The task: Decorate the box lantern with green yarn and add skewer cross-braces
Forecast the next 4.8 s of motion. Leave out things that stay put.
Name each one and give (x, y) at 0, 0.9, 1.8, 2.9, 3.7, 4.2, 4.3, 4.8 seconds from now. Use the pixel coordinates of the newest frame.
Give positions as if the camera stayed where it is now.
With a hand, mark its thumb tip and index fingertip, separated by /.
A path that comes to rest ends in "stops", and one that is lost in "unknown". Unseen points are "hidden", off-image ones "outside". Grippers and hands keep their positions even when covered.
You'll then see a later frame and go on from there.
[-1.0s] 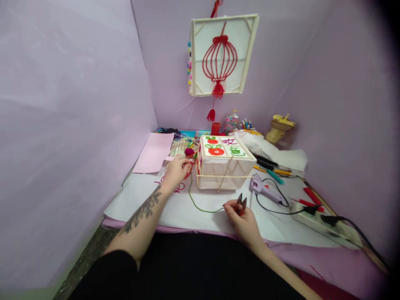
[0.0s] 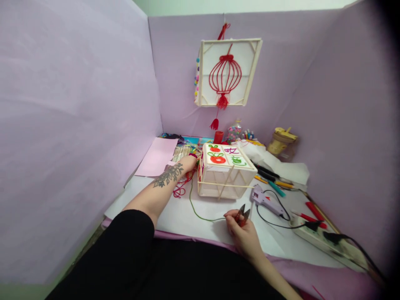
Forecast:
green yarn strand: (200, 217) (198, 214) (198, 215) (198, 214) (205, 211) (209, 211) stops
left hand: (203, 164)/(200, 160) (197, 161)/(192, 166) (186, 165)/(185, 162) (199, 165)/(199, 159) (199, 154)/(200, 148) (192, 153)/(194, 149) (192, 154)/(194, 150) (192, 149)/(192, 145)

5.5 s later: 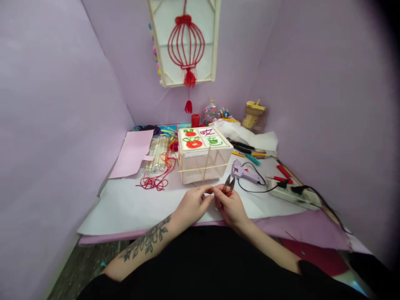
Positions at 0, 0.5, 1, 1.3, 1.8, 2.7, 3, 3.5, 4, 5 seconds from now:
red-handled thread snips: (228, 187) (221, 190) (213, 198) (212, 199) (211, 199) (215, 198) (222, 195) (226, 193) (225, 193) (212, 199)
green yarn strand: (211, 193) (202, 186) (205, 189) (206, 192) (206, 192) (206, 194) (210, 197) (212, 195) (207, 189) (207, 192)
left hand: (213, 195)/(214, 189) (204, 188)/(202, 191) (206, 191)/(204, 193) (209, 193)/(206, 195) (208, 193)/(205, 195) (209, 194)/(206, 196) (212, 196)/(209, 198) (210, 195)/(208, 195) (205, 191)/(203, 192) (207, 193)/(203, 195)
right hand: (213, 187)/(213, 192) (223, 188)/(212, 194) (214, 196)/(211, 207) (212, 197)/(211, 207) (212, 197)/(213, 209) (214, 197)/(214, 205) (212, 198)/(213, 196) (217, 192)/(218, 197) (223, 193)/(215, 196) (212, 198)/(213, 211)

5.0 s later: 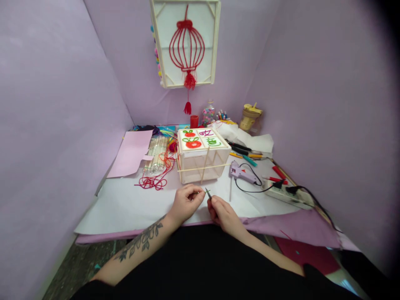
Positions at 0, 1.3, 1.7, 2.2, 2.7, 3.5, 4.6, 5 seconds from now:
red-handled thread snips: (210, 198) hidden (211, 197) (211, 196) (219, 194) hidden (216, 199) (216, 199)
green yarn strand: (205, 192) (206, 188) (205, 189) (205, 190) (195, 191) (176, 198) (179, 181) (179, 182)
left hand: (205, 192)/(202, 194) (203, 190)/(200, 193) (202, 190)/(200, 192) (204, 191)/(201, 194) (192, 193)/(191, 195) (175, 179)/(173, 176) (184, 192)/(184, 190) (184, 191)/(183, 189)

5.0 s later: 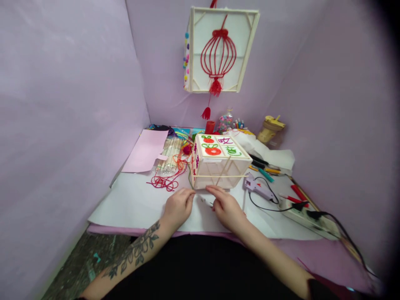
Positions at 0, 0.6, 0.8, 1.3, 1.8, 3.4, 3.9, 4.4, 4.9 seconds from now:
lilac hot glue gun: (259, 186) (259, 186) (259, 186) (249, 181) (305, 149) hidden hidden hidden (253, 143)
left hand: (196, 196)/(195, 194) (193, 192)/(192, 192) (193, 191)/(192, 191) (191, 192)/(193, 192) (195, 192)/(200, 194) (206, 155)/(212, 153) stops
right hand: (217, 202)/(202, 188) (242, 196)/(241, 200) (271, 183)/(267, 185) (249, 185)/(251, 181) (286, 157)/(283, 156) unknown

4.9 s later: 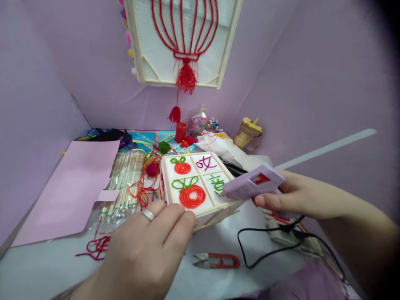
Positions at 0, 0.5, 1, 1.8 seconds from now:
green yarn strand: hidden hidden (164, 232) (194, 265)
lilac hot glue gun: (254, 183) (278, 177) (272, 209) (262, 255)
left hand: (184, 227)/(192, 217) (183, 236)/(190, 226) (167, 261)/(168, 257) (186, 268)/(187, 268)
right hand: (251, 202)/(241, 199) (286, 189)/(270, 201) unknown

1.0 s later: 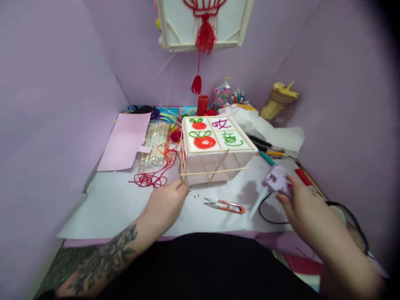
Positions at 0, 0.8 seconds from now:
green yarn strand: (182, 177) (202, 195)
lilac hot glue gun: (272, 153) (259, 193)
left hand: (183, 193)/(184, 194) (196, 195)/(197, 197)

